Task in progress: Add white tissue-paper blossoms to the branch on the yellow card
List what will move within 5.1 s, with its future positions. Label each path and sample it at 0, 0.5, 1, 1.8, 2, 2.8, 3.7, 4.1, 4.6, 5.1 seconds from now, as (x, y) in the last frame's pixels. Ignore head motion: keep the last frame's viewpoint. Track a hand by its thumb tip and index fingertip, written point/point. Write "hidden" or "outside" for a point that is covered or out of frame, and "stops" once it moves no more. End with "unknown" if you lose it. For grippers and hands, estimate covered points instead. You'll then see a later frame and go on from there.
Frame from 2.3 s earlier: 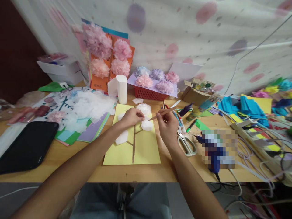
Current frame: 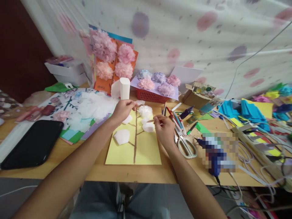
wooden craft stick: (157, 120) (158, 120) (158, 120) (159, 119) (158, 119) (153, 121) (135, 145) stops
white tissue-paper piece: hidden hidden hidden hidden hidden hidden (103, 104) (132, 121) (138, 118) (136, 117)
left hand: (136, 103)/(139, 107) (122, 103)/(123, 109) (110, 105)/(114, 108) (108, 109)/(110, 113) (108, 110)/(110, 113) (106, 110)/(107, 109) (107, 104)/(109, 106) (136, 117)/(131, 120) (139, 118)/(137, 119) (136, 116)/(136, 115)
right hand: (156, 117)/(152, 121) (156, 117)/(153, 122) (156, 117)/(152, 120) (160, 115)/(157, 119) (157, 116)/(154, 120) (154, 120)/(150, 122) (138, 139)/(132, 135) (132, 119)/(132, 116) (140, 118)/(143, 118) (142, 120)/(138, 119)

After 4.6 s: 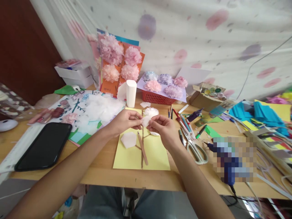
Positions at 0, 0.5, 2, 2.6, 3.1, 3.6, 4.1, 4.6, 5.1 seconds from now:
right hand: (148, 121)/(150, 122) (150, 124)/(146, 123) (148, 123)/(147, 125) (150, 120)/(149, 122) (151, 120)/(152, 120) (147, 123)/(147, 127) (146, 122)/(147, 127) (147, 121)/(147, 126) (146, 124)/(145, 128)

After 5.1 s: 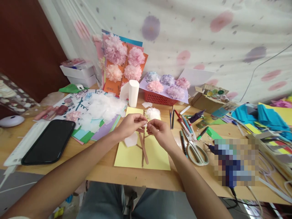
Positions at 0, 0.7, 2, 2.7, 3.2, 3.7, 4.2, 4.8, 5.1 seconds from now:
wooden craft stick: (144, 148) (144, 148) (172, 135) (171, 121) (170, 121) (170, 122) (164, 136) (144, 149) (144, 149)
white tissue-paper piece: (146, 125) (148, 122) (155, 125) stops
left hand: (149, 123)/(147, 123) (151, 122)/(148, 122) (157, 123)/(156, 125) (157, 124)/(156, 125) (156, 124)/(155, 125) (160, 116)/(157, 117) (136, 105)/(136, 106) (116, 112)/(116, 108) (114, 109)/(114, 111)
right hand: (147, 124)/(147, 128) (149, 122)/(148, 125) (177, 139)/(173, 140) (174, 120)/(173, 123) (172, 122)/(170, 123) (172, 122)/(170, 124) (168, 139)/(164, 140) (148, 149)/(144, 152) (138, 141)/(135, 144)

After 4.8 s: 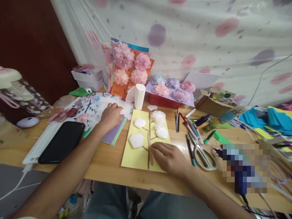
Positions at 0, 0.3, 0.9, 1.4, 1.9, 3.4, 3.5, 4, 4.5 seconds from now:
white tissue-paper piece: hidden (121, 114) (141, 122) (161, 128) (160, 130) stops
left hand: (123, 114)/(122, 111) (121, 112)/(121, 114) (144, 117)/(144, 119) (163, 132)/(163, 130) (163, 131)/(160, 134) (162, 131)/(160, 132) (162, 130)/(160, 132) (156, 127)/(159, 130) (162, 129)/(159, 131)
right hand: (155, 152)/(151, 154) (146, 143)/(142, 146) (157, 135)/(153, 134) (164, 128)/(162, 126) (162, 130)/(162, 131) (163, 129)/(163, 127) (162, 130)/(163, 128) (164, 133)/(159, 132) (163, 132)/(160, 130)

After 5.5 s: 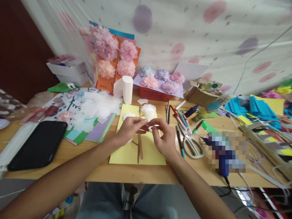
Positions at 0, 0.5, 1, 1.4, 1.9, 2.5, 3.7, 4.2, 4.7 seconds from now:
wooden craft stick: (140, 145) (140, 145) (140, 145) (140, 145) (143, 140) (169, 119) (165, 119) (164, 119) (168, 118)
white tissue-paper piece: (149, 126) (147, 126) (148, 125) (148, 123) (150, 119) stops
left hand: (151, 121)/(150, 125) (150, 128)/(149, 131) (150, 128)/(148, 130) (147, 124)/(146, 125) (150, 117)/(150, 118) (150, 119)/(151, 120) (148, 119)/(150, 120) (148, 120)/(150, 121) (148, 117)/(150, 118)
right hand: (153, 127)/(149, 125) (148, 126)/(148, 127) (149, 126)/(148, 129) (153, 127)/(149, 128) (141, 159)/(143, 160) (175, 116)/(175, 120) (168, 118)/(168, 121) (167, 119)/(166, 121) (172, 117)/(171, 120)

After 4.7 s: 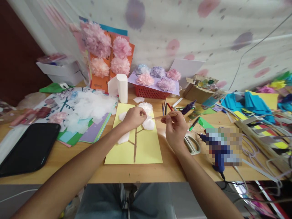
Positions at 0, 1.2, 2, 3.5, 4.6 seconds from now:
wooden craft stick: (164, 116) (137, 146) stops
white tissue-paper piece: hidden (110, 109) (121, 113) (143, 126) (143, 126)
left hand: (145, 116)/(146, 116) (107, 107)/(111, 106) (123, 109)/(124, 111) (144, 126)/(142, 124) (143, 125)/(143, 128)
right hand: (167, 115)/(167, 118) (144, 146)/(137, 144) (140, 123)/(139, 114) (145, 125)/(144, 127) (145, 124)/(145, 125)

